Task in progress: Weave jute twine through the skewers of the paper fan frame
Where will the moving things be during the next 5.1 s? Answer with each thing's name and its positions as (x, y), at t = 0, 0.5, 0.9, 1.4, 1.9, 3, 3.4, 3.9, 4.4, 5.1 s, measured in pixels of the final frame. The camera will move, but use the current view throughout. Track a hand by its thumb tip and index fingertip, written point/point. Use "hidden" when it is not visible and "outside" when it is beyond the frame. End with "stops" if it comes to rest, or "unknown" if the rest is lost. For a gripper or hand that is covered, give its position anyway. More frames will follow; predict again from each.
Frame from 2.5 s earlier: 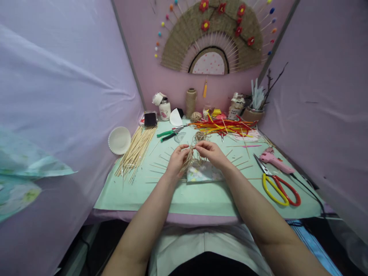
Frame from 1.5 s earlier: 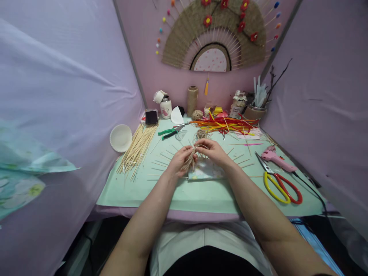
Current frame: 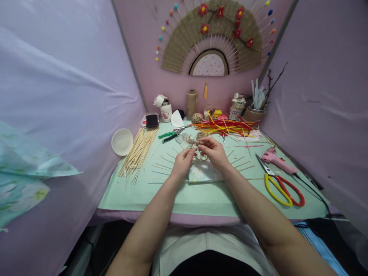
bundle of jute twine strands: (194, 143) (166, 143) (164, 140) (162, 143) (168, 143) (174, 146) (164, 143) (175, 145) (201, 136) (203, 133)
left hand: (194, 149)/(196, 152) (169, 141)/(169, 141) (167, 140)/(168, 139) (165, 142)/(164, 139) (174, 142)/(171, 140) (178, 145)/(179, 144) (164, 144)/(165, 140) (180, 145)/(180, 145) (182, 145)/(182, 146) (183, 136)/(185, 138)
right hand: (198, 146)/(198, 141) (194, 151)/(193, 144) (198, 147)/(197, 150) (203, 142)/(204, 148) (201, 143)/(201, 143) (198, 145)/(200, 142) (206, 141)/(207, 138) (204, 143)/(204, 139) (207, 137)/(206, 139) (212, 134)/(211, 137)

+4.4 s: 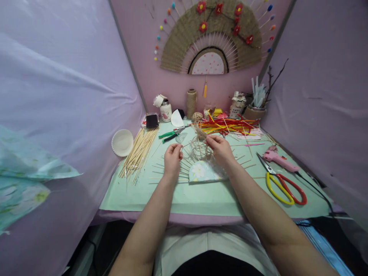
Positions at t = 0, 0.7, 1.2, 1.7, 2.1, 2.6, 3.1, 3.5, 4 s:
bundle of jute twine strands: (201, 135) (203, 133) (203, 134) (203, 133) (203, 133) (206, 136) (186, 149) (187, 153) (185, 156)
left hand: (182, 144)/(181, 146) (183, 135)/(184, 138) (195, 138)/(192, 139) (197, 133)/(194, 131) (202, 133)/(198, 123) (201, 141)/(198, 143) (189, 143)/(186, 142) (189, 145)/(186, 142) (187, 148)/(183, 146)
right hand: (206, 137)/(206, 138) (211, 133)/(211, 137) (212, 133)/(210, 136) (210, 133)/(209, 137) (209, 134)/(207, 137) (205, 140)/(204, 138) (234, 142)/(229, 138) (282, 188)/(289, 191) unknown

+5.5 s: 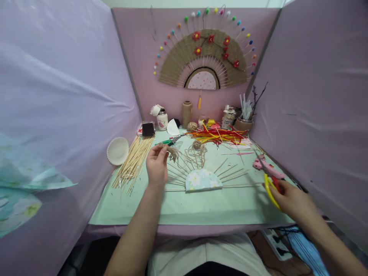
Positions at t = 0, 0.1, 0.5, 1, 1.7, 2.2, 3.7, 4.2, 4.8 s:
bundle of jute twine strands: (172, 153) (170, 147) (161, 135) (168, 135) (106, 108) (141, 116) (170, 145) (178, 146) (177, 151)
red and yellow scissors: (270, 182) (271, 184) (275, 190) hidden hidden (255, 191) stops
left hand: (167, 147)/(162, 146) (162, 141)/(157, 140) (150, 130)/(146, 130) (159, 138)/(155, 135) (103, 120)/(98, 120) (138, 125)/(134, 125) (169, 143)/(167, 145) (173, 146)/(174, 147) (173, 148)/(175, 149)

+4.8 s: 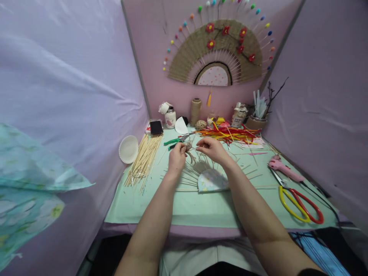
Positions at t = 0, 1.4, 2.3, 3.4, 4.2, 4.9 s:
left hand: (185, 147)/(187, 149) (193, 148)/(190, 146) (193, 148)/(191, 147) (193, 151)/(191, 150) stops

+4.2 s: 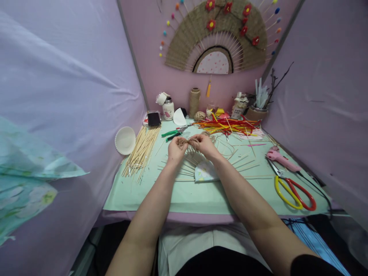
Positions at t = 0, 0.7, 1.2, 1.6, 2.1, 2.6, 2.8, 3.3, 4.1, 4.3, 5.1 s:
bundle of jute twine strands: (189, 143) (191, 142) (189, 142) (189, 141) (189, 142) (194, 145) (194, 144) (185, 137) (192, 137) (192, 138) (201, 151)
left hand: (189, 143)/(185, 140) (190, 142)/(189, 140) (188, 138)/(185, 139) (189, 142)/(188, 141) (189, 138)/(186, 139) (194, 145)/(192, 143) (193, 143)/(191, 142) (184, 139)/(180, 138) (189, 140)/(192, 140) (193, 140)/(192, 142) (205, 160)/(205, 155)
right hand: (188, 142)/(190, 141) (190, 142)/(190, 142) (189, 139)/(191, 141) (189, 140)/(190, 140) (189, 136)/(191, 139) (195, 134)/(198, 138) (196, 133)/(198, 136) (191, 140)/(198, 141) (197, 131)/(199, 129) (197, 131)/(198, 130) (205, 133)/(205, 130)

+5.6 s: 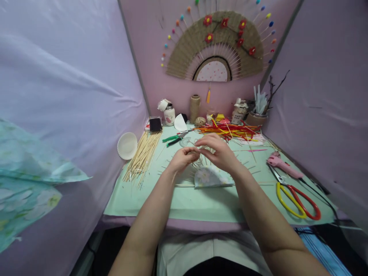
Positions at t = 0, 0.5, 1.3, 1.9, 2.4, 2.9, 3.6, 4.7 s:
left hand: (201, 155)/(199, 152) (200, 152)/(198, 149) (199, 151)/(197, 145) (198, 151)/(197, 146) (198, 152)/(198, 149) (199, 151)/(194, 148) (194, 146)/(195, 146) (199, 150)/(200, 154)

